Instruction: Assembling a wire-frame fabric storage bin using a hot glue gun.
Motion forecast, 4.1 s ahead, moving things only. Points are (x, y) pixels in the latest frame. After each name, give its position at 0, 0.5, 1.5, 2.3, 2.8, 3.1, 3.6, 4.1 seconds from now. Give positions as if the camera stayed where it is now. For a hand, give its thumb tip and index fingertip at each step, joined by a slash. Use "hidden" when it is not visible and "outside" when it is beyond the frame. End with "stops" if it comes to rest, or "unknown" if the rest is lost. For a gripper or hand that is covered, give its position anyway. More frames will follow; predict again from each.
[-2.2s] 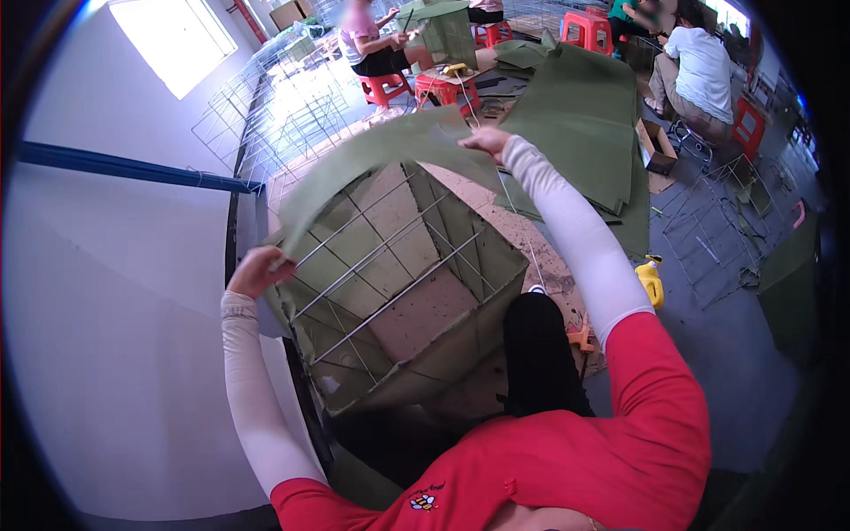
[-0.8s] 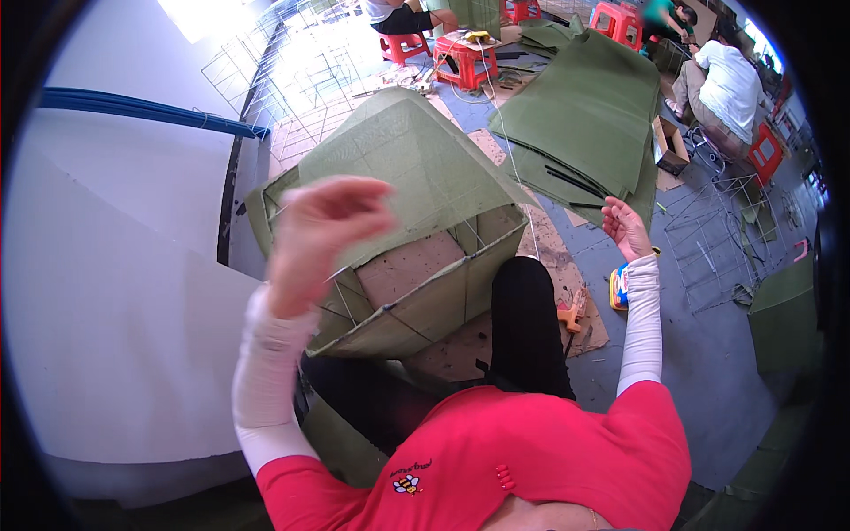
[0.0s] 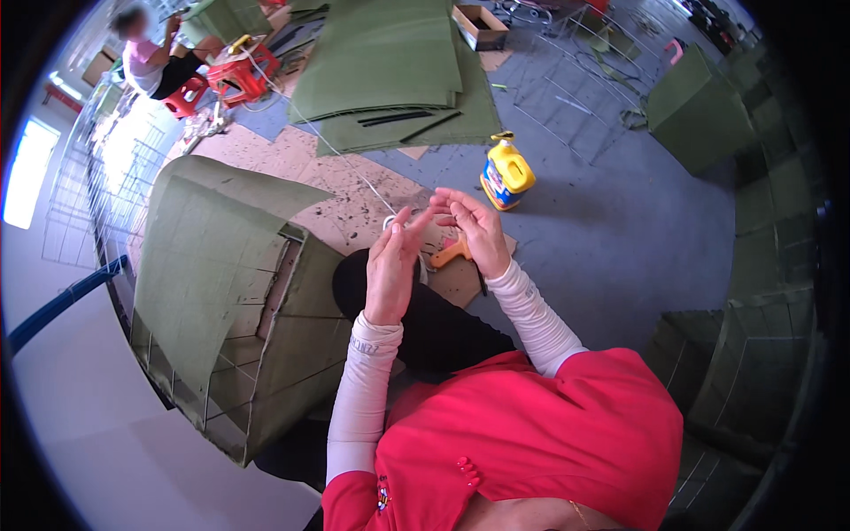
orange hot glue gun: (457, 247) (457, 247) (457, 247) (460, 233) (472, 177) (411, 240) (330, 375) (373, 264)
left hand: (399, 224)/(413, 211) (446, 228)/(444, 224) (405, 237)/(417, 246) (446, 237)/(456, 238) (335, 406)/(362, 423) (226, 494)/(229, 482) (260, 461)/(257, 448) (255, 461)/(250, 454)
right hand: (457, 201)/(439, 192) (472, 217)/(462, 202) (503, 233)/(503, 229) (464, 253)/(465, 253) (478, 179)/(463, 152) (469, 255)/(421, 221) (364, 273)/(345, 257) (457, 240)/(432, 215)

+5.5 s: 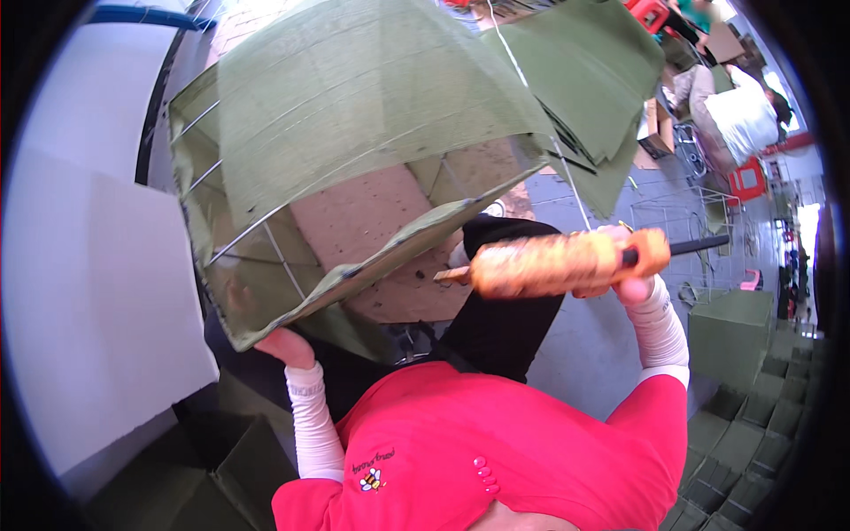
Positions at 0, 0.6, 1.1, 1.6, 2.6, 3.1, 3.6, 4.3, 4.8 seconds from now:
green mesh fabric sheet: (365, 100) (361, 95) (360, 124) (370, 101) (351, 76) (368, 73) (367, 67) (362, 71) hidden
wire-frame green fabric bin: (339, 179) (345, 170) (344, 198) (360, 183) (335, 158) (352, 141) (338, 139) (328, 148) hidden
orange hot glue gun: (564, 264) (650, 192) (515, 301) (303, 298) (456, 153) (289, 262) (323, 233) (321, 232) (310, 239)
left hand: (248, 318)/(227, 292) (395, 344)/(395, 334) (391, 323)/(383, 315) (287, 330)/(250, 323) (282, 295)/(277, 277) (295, 279)/(267, 256) (300, 288)/(248, 247) (256, 313)/(242, 244) unknown
right hand: (645, 305)/(571, 270) (712, 242)/(646, 190) (640, 351)/(549, 286) (460, 357)/(370, 250) (628, 192)/(476, 127) (363, 281)/(354, 223) (315, 255)/(345, 209) (292, 269)/(326, 229) (301, 265)/(321, 222)

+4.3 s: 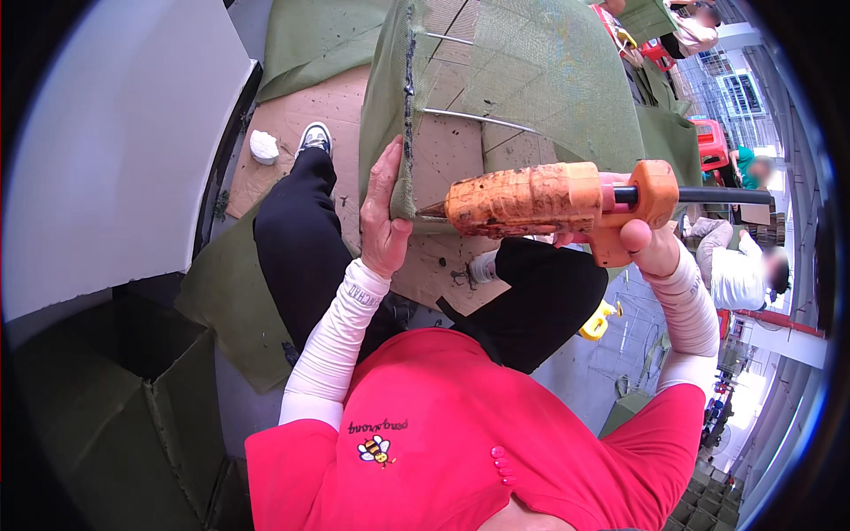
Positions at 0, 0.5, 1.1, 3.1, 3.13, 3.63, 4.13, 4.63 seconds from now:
orange hot glue gun: (558, 200) (546, 198) (549, 196) (567, 208) (567, 208) (575, 209) stops
right hand: (646, 240)/(568, 202) (631, 236)/(559, 192) (630, 230)/(562, 192) (634, 245)/(578, 211) (633, 245)/(578, 212) (643, 243)/(580, 208) (642, 245)/(587, 211) (637, 241)/(579, 208)

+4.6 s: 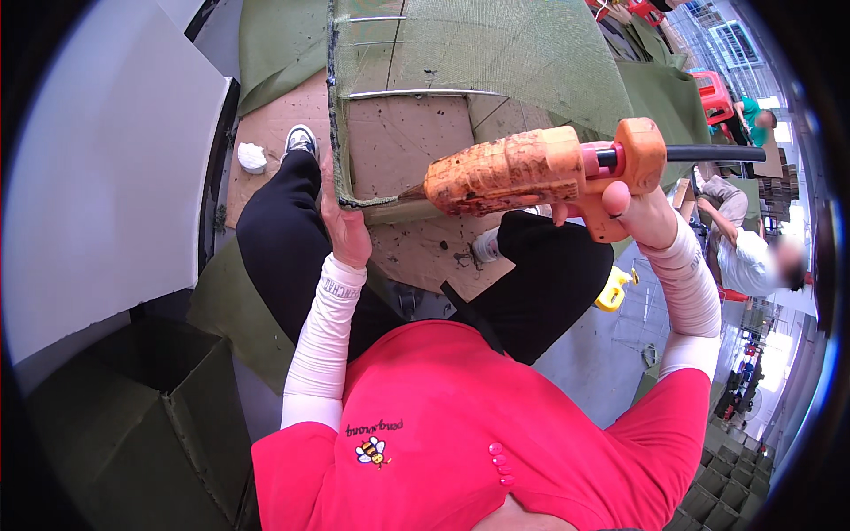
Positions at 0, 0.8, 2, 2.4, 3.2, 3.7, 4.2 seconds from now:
orange hot glue gun: (538, 170) (548, 173) (566, 178) (569, 178) (581, 180) stops
left hand: (330, 211)/(346, 171) (333, 212)/(345, 170) (322, 216)/(328, 171) (319, 217)/(324, 171) (273, 210)/(315, 181) unknown
right hand: (612, 198)/(547, 170) (621, 201)/(556, 169) (632, 206)/(575, 177) (633, 207)/(578, 176) (654, 212)/(581, 185) (641, 212)/(575, 182) (638, 212)/(582, 183)

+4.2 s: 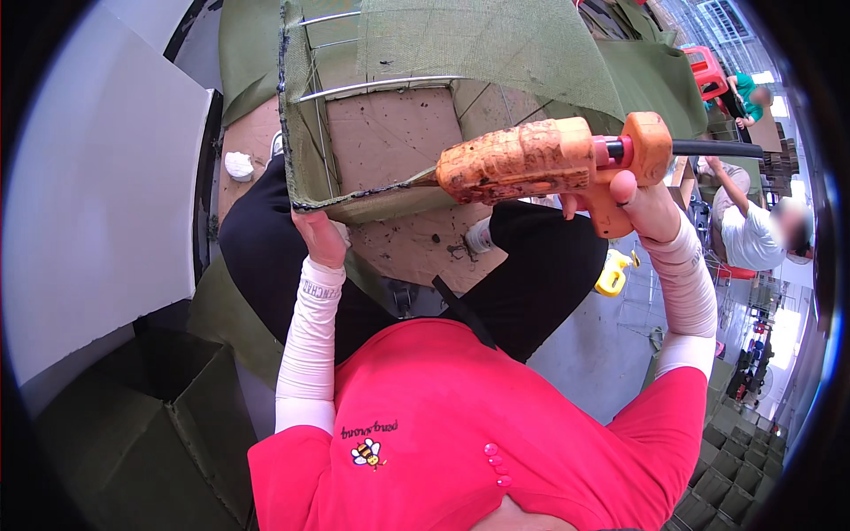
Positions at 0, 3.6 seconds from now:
orange hot glue gun: (547, 161) (477, 148)
right hand: (620, 188)/(559, 161) (540, 164)/(493, 129)

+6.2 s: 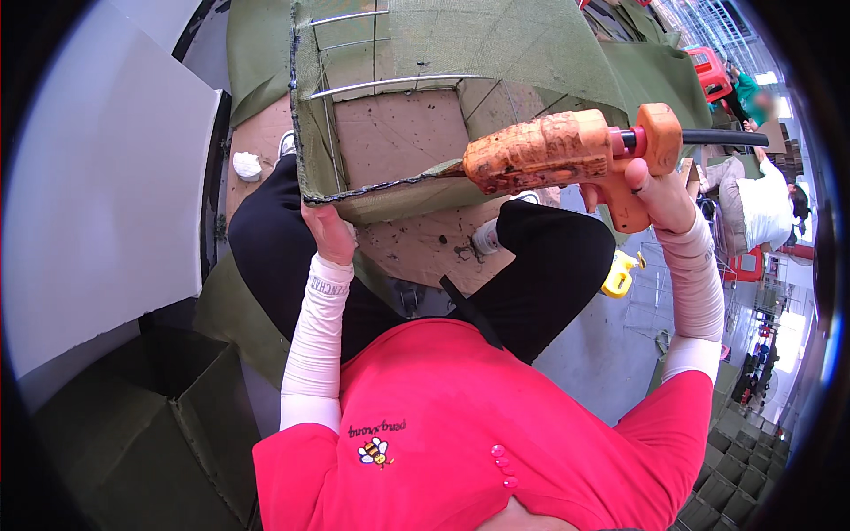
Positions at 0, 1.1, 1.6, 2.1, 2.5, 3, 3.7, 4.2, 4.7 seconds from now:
orange hot glue gun: (568, 153) (582, 151) (591, 154) (598, 157) (605, 156) (612, 161) (622, 164) (612, 161) (619, 164)
right hand: (634, 171)/(571, 149) (641, 168)/(589, 145) (651, 175)/(592, 149) (656, 175)/(600, 154) (658, 173)/(606, 150) (664, 177)/(615, 153) (669, 179)/(625, 161) (663, 181)/(614, 165) (665, 182)/(622, 164)

